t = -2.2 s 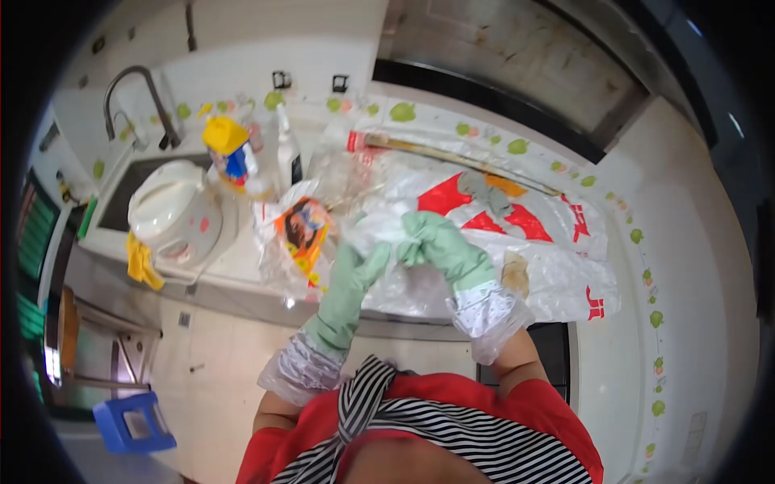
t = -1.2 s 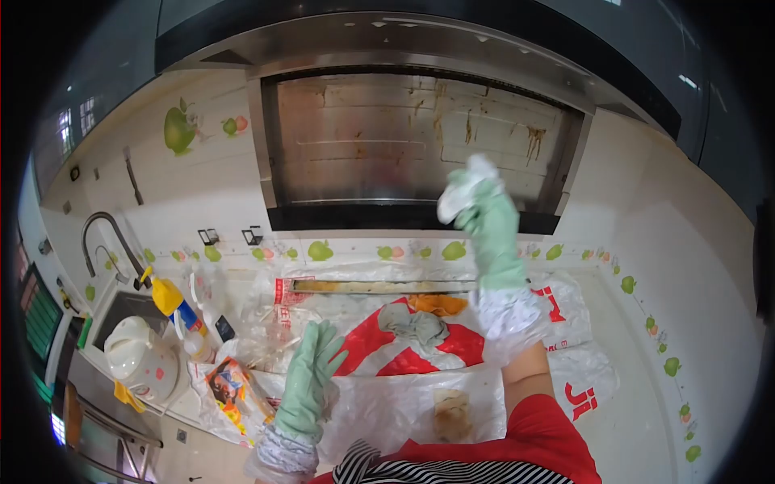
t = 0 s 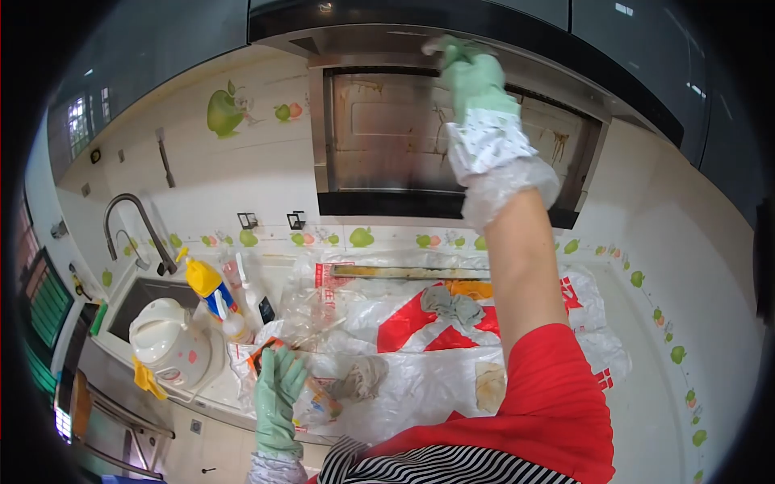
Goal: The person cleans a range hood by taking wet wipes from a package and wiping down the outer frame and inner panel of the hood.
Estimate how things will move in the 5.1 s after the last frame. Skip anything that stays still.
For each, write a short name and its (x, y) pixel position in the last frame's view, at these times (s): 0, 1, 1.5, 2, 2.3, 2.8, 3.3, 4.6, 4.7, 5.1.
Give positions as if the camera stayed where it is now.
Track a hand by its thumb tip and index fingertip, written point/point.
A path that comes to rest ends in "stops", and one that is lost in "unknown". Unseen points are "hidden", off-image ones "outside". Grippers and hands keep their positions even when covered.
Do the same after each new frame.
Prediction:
white wet wipe: (446, 45) (579, 84) (532, 63) (380, 36) (396, 46) (377, 36) (478, 48) (524, 204) (493, 240) (457, 278)
left hand: (266, 355)/(285, 351) (333, 322)/(346, 321) (324, 322)/(339, 322) (274, 352)/(291, 347) (281, 352)/(299, 346) (272, 362)/(291, 356) (317, 337)/(332, 333) (466, 248)/(499, 258) (459, 245)/(495, 248) (451, 275)/(462, 264)
right hand: (454, 42)/(442, 36) (586, 81)/(579, 76) (526, 55)/(521, 50) (383, 35)/(383, 29) (387, 59)/(385, 50) (384, 39)/(383, 27) (488, 40)/(486, 30) (531, 213)/(522, 202) (506, 237)/(492, 227) (466, 275)/(462, 267)

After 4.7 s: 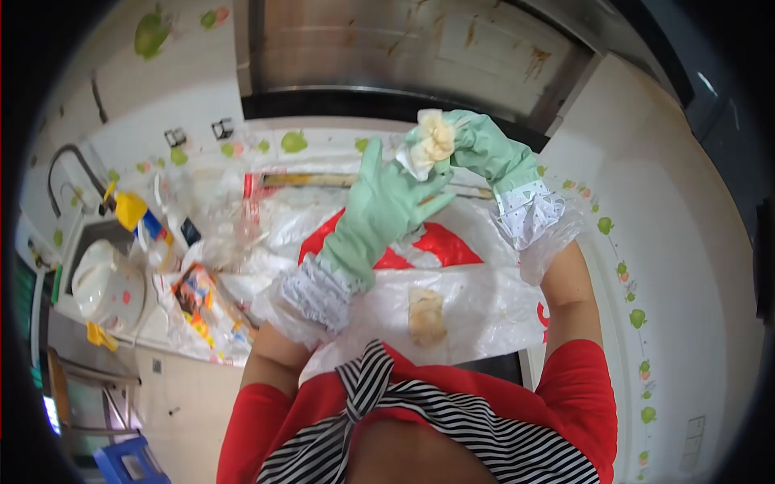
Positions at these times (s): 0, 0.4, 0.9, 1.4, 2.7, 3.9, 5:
white wet wipe: (427, 143) (379, 187) (358, 174) (366, 188) hidden hidden hidden
left hand: (379, 145)/(430, 153) (367, 183)/(385, 170) (340, 180)/(356, 165) (316, 187)/(361, 171) (300, 321)/(299, 304) (294, 318)/(291, 299) (294, 316)/(290, 298)
right hand: (445, 140)/(428, 126) (391, 184)/(387, 174) (376, 166)/(373, 149) (363, 205)/(362, 191) outside outside unknown

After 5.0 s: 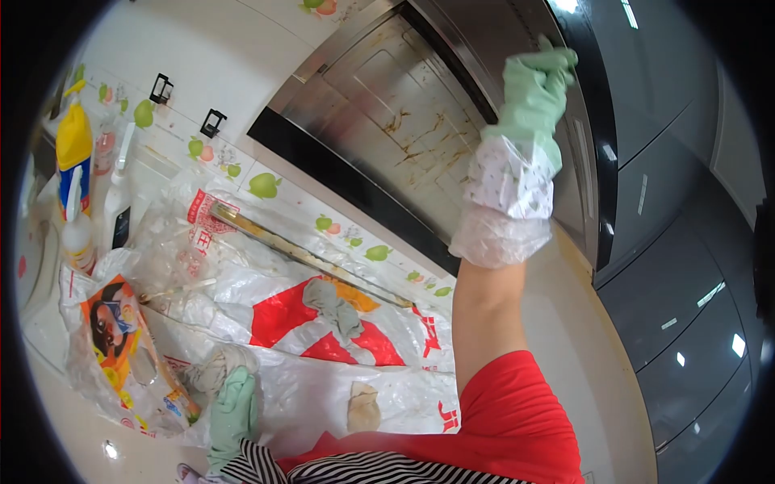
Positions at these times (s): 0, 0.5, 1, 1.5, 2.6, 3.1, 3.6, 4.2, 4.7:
white wet wipe: (547, 45) outside (541, 86) hidden (572, 190) (580, 230) (571, 170) (540, 80) (505, 78)
left hand: (253, 396)/(253, 375) (250, 400)/(250, 380) (249, 401)/(250, 378) (232, 399)/(233, 382) (229, 391)/(218, 370) (244, 382)/(232, 365) (254, 391)/(249, 374) (255, 393)/(248, 375) (251, 405)/(254, 386)
right hand: (557, 67)/(559, 59) (531, 32)/(533, 28) (552, 104)/(557, 104) (565, 137)/(568, 145) (577, 201)/(580, 198) (581, 230)/(582, 229) (572, 182)/(578, 179) (548, 88)/(546, 75) (519, 98)/(484, 55)

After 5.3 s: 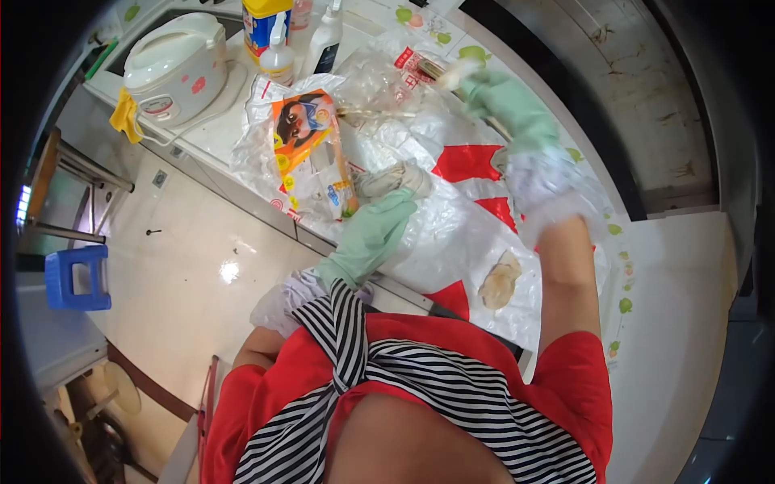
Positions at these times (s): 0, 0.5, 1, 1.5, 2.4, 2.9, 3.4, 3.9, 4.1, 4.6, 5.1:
white wet wipe: hidden hidden hidden hidden hidden hidden (362, 115) (365, 114) (370, 120) (341, 113) (237, 136)
orange and white wet wipe package: (311, 151) (311, 151) (313, 154) (311, 158) (319, 154) (335, 143) (341, 135) (335, 131) (321, 138) (300, 157) (287, 188)
left hand: (404, 220)/(414, 207) (339, 210)/(344, 188) (315, 165)/(293, 174) (295, 165)/(302, 178) (279, 149)/(282, 167) (298, 137)/(307, 155) (306, 135)/(313, 155) (297, 128)/(304, 155) (280, 141)/(291, 163) (275, 191)/(266, 192) (220, 218)/(242, 213)
right hand: (474, 82)/(469, 86) (437, 137)/(431, 145) (322, 156)/(320, 150) (302, 171)/(308, 161) (316, 157)/(324, 162) (353, 119)/(354, 125) (366, 105)/(359, 109) (395, 86)/(403, 108) (412, 91)/(417, 112) (286, 138)/(287, 153) (226, 146)/(220, 162)

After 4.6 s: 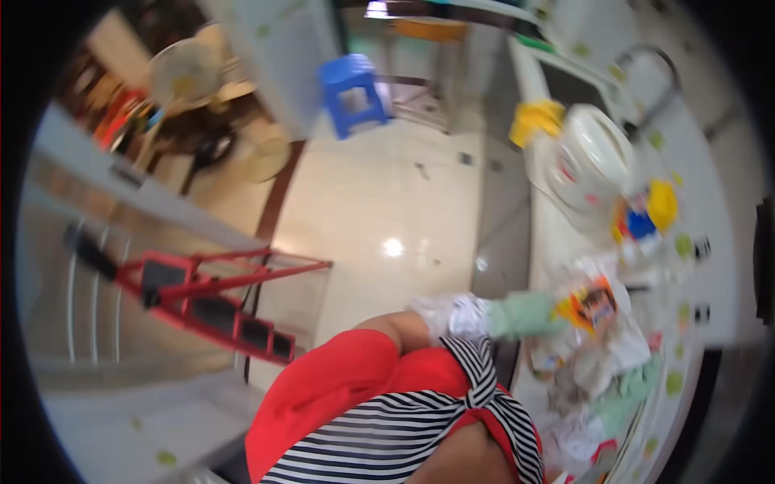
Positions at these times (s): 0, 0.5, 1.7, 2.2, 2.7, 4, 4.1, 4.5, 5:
white wet wipe: (625, 348) (595, 285) (644, 380) outside hidden hidden hidden hidden hidden
orange and white wet wipe package: (575, 323) (555, 323) (573, 312) stops
left hand: (565, 331)/(553, 316) (537, 297)/(535, 305) (651, 370)/(663, 370) (644, 426)/(645, 431) (622, 401)/(621, 398) (607, 399)/(621, 390) (601, 395)/(618, 386) (600, 416)/(614, 401) (610, 473)/(609, 464)
right hand: (597, 317)/(586, 322) (587, 279)/(573, 276) (615, 380)/(660, 366) outside unknown

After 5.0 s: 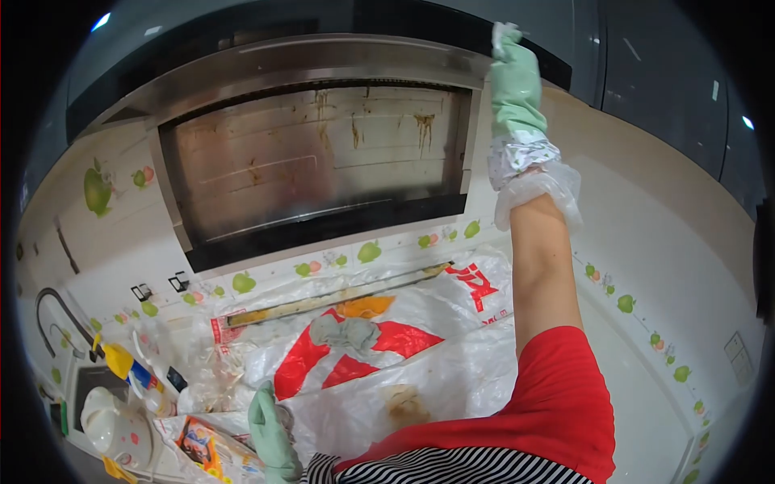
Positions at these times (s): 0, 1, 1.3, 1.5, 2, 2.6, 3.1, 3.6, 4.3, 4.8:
white wet wipe: (504, 36) (373, 40) (331, 44) (338, 40) (358, 28) (295, 29) (257, 32) (207, 53) (158, 71) (287, 35)
left hand: (264, 396)/(270, 388) (236, 433)/(232, 423) (237, 438)/(220, 427) (240, 439)/(223, 427) (239, 436)/(228, 426) (239, 436)/(229, 425) (233, 434)/(223, 423) (232, 437)/(223, 427) (234, 435)/(225, 426) (243, 433)/(232, 424)
right hand: (505, 37)/(492, 53) (399, 41)/(406, 39) (320, 57)/(333, 41) (281, 46)/(277, 35) (367, 37)/(363, 25) (300, 35)/(301, 24) (267, 38)/(266, 27) (213, 50)/(207, 46) (167, 75)/(158, 72) (294, 35)/(286, 26)

